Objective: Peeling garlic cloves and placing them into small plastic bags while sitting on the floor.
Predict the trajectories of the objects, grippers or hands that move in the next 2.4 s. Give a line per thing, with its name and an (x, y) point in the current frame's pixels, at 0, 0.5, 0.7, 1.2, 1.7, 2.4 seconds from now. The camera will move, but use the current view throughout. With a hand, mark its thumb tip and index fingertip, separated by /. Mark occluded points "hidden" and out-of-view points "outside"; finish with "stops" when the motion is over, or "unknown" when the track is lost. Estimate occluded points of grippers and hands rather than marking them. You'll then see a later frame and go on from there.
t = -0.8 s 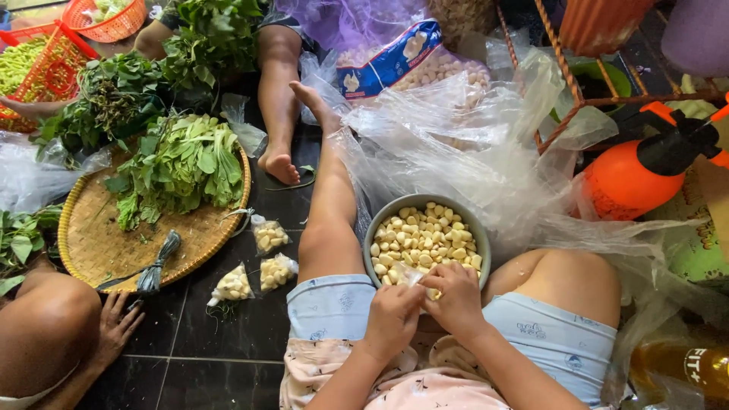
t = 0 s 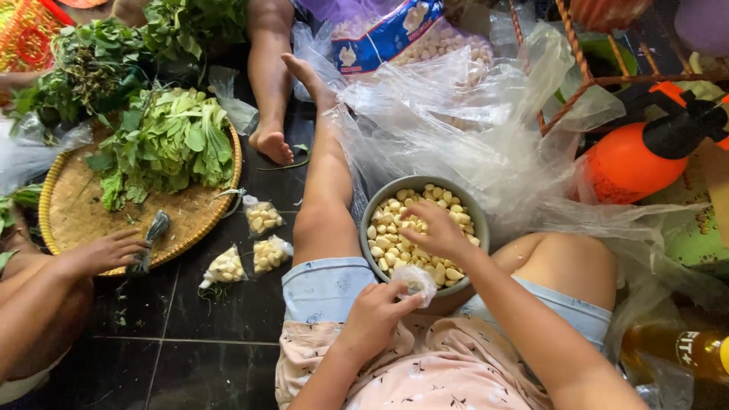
small clear plastic bag: (413, 282) (403, 273) (405, 271) (399, 267) (396, 263) (409, 246)
handful of peeled garlic cloves: hidden hidden hidden hidden (415, 219) (437, 222)
left hand: (400, 315)/(421, 296) (398, 299)/(405, 291) (401, 294)/(407, 285) (400, 292)/(401, 278) (391, 290)/(398, 270) (405, 265)/(406, 260)
right hand: (405, 230)/(406, 218) (383, 223)/(394, 209) (390, 224)/(396, 211) (394, 226)/(401, 216) (409, 219)/(413, 213) (445, 196)/(436, 199)

